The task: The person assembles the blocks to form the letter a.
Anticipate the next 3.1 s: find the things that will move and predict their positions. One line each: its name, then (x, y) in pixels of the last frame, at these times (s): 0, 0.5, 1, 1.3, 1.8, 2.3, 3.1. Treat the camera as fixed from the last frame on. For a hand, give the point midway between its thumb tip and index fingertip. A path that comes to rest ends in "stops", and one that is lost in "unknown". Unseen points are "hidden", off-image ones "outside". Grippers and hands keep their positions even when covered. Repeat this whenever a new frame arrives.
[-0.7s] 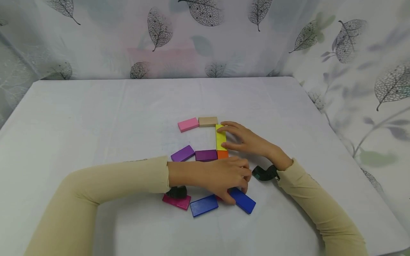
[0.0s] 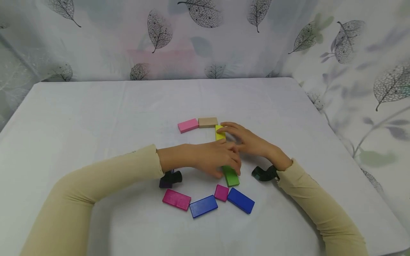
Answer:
left hand: (233, 175) (230, 176) (223, 199) (222, 199) (220, 202) (200, 212) (222, 201)

